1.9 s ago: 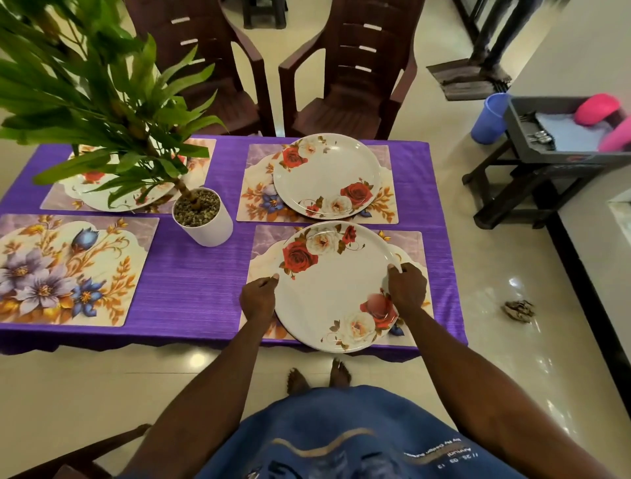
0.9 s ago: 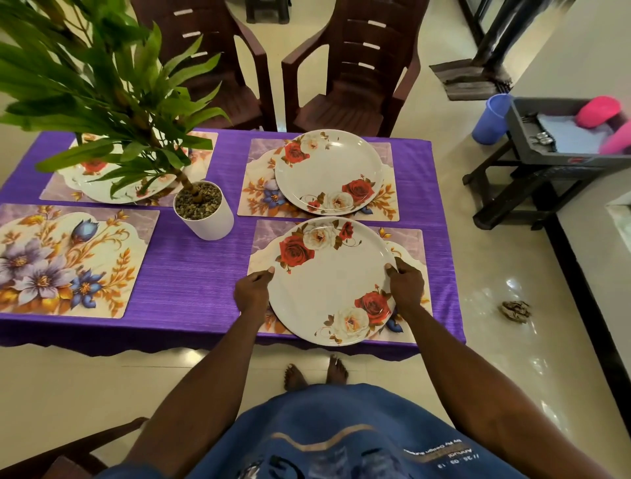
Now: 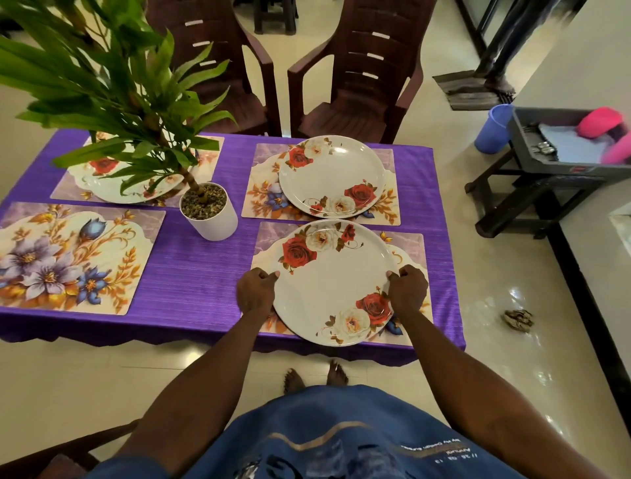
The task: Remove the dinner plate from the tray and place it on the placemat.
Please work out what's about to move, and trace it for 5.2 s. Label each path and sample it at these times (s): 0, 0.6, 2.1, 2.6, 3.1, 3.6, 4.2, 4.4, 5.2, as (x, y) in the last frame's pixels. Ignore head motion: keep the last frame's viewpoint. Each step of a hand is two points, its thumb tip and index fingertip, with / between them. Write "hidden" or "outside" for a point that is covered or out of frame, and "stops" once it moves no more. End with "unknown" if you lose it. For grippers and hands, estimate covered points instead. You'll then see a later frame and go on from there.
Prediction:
white dinner plate with roses: (333, 282) (332, 279) (97, 300) (66, 267) (60, 261) (63, 260) (62, 260) (63, 258) (62, 253)
left hand: (276, 270)/(268, 282) (272, 266)/(267, 276) outside outside outside outside outside outside outside
right hand: (391, 271)/(396, 275) (398, 270)/(401, 273) (140, 265)/(150, 267) (102, 236)/(113, 236) (96, 236)/(105, 238) (90, 235)/(108, 237) (96, 239)/(113, 238) (96, 239)/(111, 243) (104, 261)/(111, 264)

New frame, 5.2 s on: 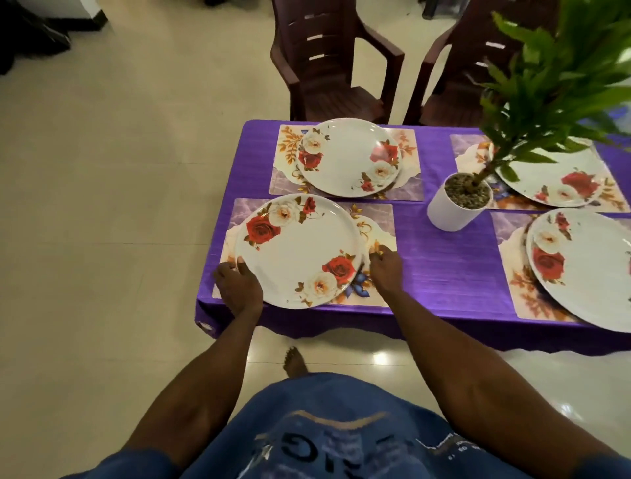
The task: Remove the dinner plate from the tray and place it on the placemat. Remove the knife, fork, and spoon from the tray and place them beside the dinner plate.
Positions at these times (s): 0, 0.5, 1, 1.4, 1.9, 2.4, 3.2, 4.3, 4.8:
left hand: (239, 259)/(235, 267) (449, 310)/(439, 314) (596, 339)/(583, 341) outside outside outside outside outside outside
right hand: (375, 254)/(372, 257) (484, 318)/(480, 314) (620, 375)/(609, 372) outside outside outside outside outside outside

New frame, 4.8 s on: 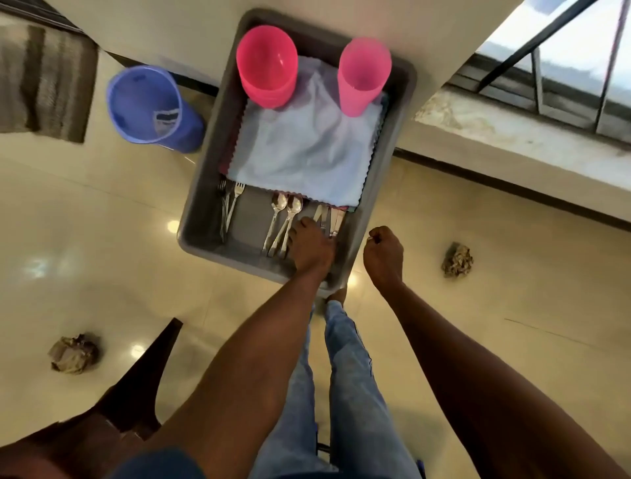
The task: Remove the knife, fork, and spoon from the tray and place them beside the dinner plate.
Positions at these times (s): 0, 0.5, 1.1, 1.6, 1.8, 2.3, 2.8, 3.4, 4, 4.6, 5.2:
silver table knife: (335, 223) (331, 218) (321, 227) (320, 227) (318, 239) (328, 222) (331, 221) (329, 222) (330, 213) (345, 205) (394, 301)
left hand: (336, 238)/(307, 225) (334, 231)/(324, 231) (328, 230)/(320, 229) (320, 236)/(328, 235) (338, 232)/(334, 237) (336, 226)/(328, 229) (328, 237)/(322, 233) (335, 232)/(322, 223) (336, 225)/(331, 218) (358, 247)/(344, 254) (430, 369)/(399, 358)
right hand: (376, 244)/(369, 236) (370, 230)/(370, 225) (379, 230)/(377, 226) (385, 234)/(382, 228) (388, 238)/(384, 232) (376, 233)/(376, 229) (365, 234)/(368, 226) (352, 228)/(358, 220) (360, 225)/(362, 224) (408, 264)/(399, 258) (409, 402)/(384, 397)

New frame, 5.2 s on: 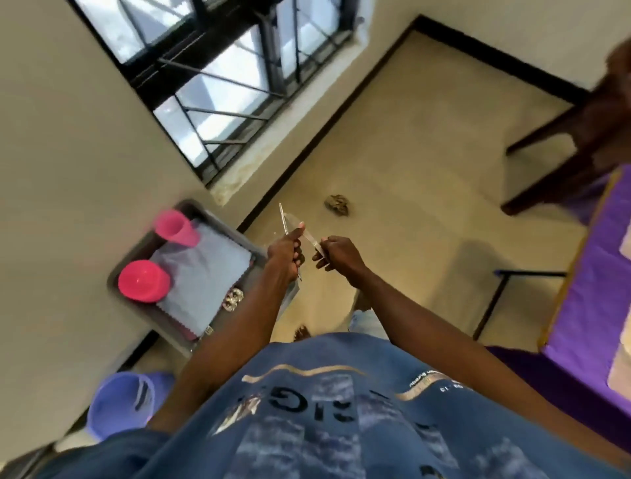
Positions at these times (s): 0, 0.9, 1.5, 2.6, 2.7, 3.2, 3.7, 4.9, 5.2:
silver table knife: (314, 244) (572, 357) outside outside outside outside outside outside outside
silver table knife: (289, 240) (544, 336) outside outside outside outside outside outside outside
left hand: (308, 228)/(298, 240) (557, 334)/(556, 349) outside outside outside outside outside outside outside
right hand: (323, 242)/(316, 253) (568, 372)/(553, 372) outside outside outside outside outside outside outside

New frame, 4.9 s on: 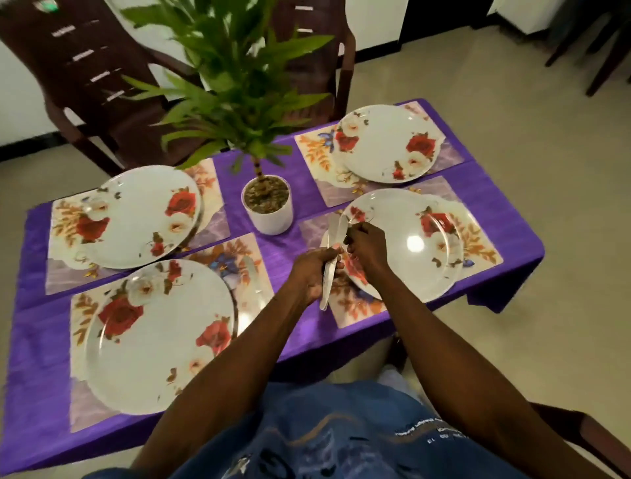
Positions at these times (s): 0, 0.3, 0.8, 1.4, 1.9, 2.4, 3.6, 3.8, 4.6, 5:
silver table knife: hidden (404, 212) (451, 205) (460, 226) (463, 224) (460, 225) (464, 226) stops
silver table knife: hidden hidden hidden hidden hidden hidden hidden hidden (552, 132) (512, 71)
silver table knife: (332, 263) (399, 222) (433, 214) (429, 224) (445, 227) (442, 231) (461, 214) (491, 209) (539, 132) (496, 77)
left hand: (339, 255)/(343, 258) (408, 214)/(413, 216) (448, 199)/(439, 210) (440, 210)/(431, 218) (457, 208)/(444, 219) (445, 216)/(445, 222) (465, 202)/(465, 207) (488, 193)/(492, 197) (547, 128)/(540, 131) (498, 72)/(499, 72)
right hand: (350, 233)/(346, 239) (410, 213)/(404, 218) (455, 199)/(452, 199) (464, 216)/(461, 220) (469, 213)/(464, 214) (467, 209)/(455, 205) (466, 218)/(458, 209) (488, 208)/(477, 200) (551, 119)/(547, 123) (506, 65)/(505, 65)

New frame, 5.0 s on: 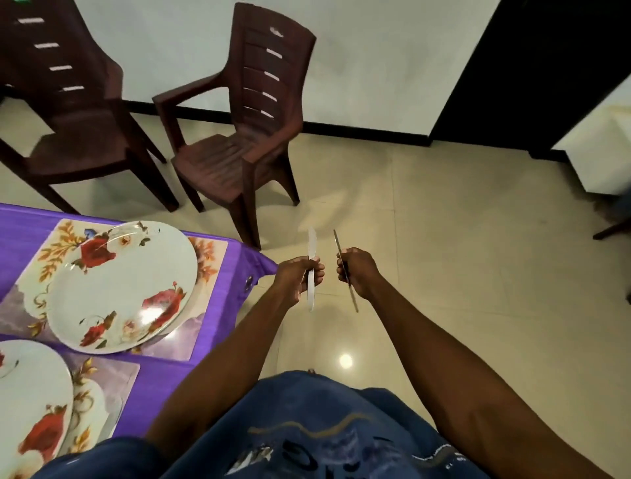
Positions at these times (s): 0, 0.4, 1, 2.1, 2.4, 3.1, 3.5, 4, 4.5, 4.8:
silver table knife: (346, 271) (308, 198) (243, 162) (39, 241) (33, 252) (32, 258) (34, 260) (34, 263) (35, 258) (35, 256)
silver table knife: (312, 270) (282, 210) (234, 184) (83, 262) (62, 246) (71, 248) (72, 248) (74, 250) stops
left hand: (319, 264)/(320, 264) (287, 203)/(289, 203) (224, 176)/(231, 175) (74, 264)/(69, 260) (51, 250)/(49, 243) (59, 256)/(57, 245) (61, 255)/(59, 246) (61, 257)/(61, 250) (57, 259)/(59, 247) (55, 262)/(58, 251)
right hand: (344, 259)/(337, 260) (305, 192)/(297, 192) (240, 159)/(235, 162) (36, 249)/(29, 244) (32, 256)/(31, 259) (17, 264)/(23, 264) (20, 267)/(27, 268) (22, 267)/(29, 267) (18, 264)/(33, 261) (19, 263)/(34, 255)

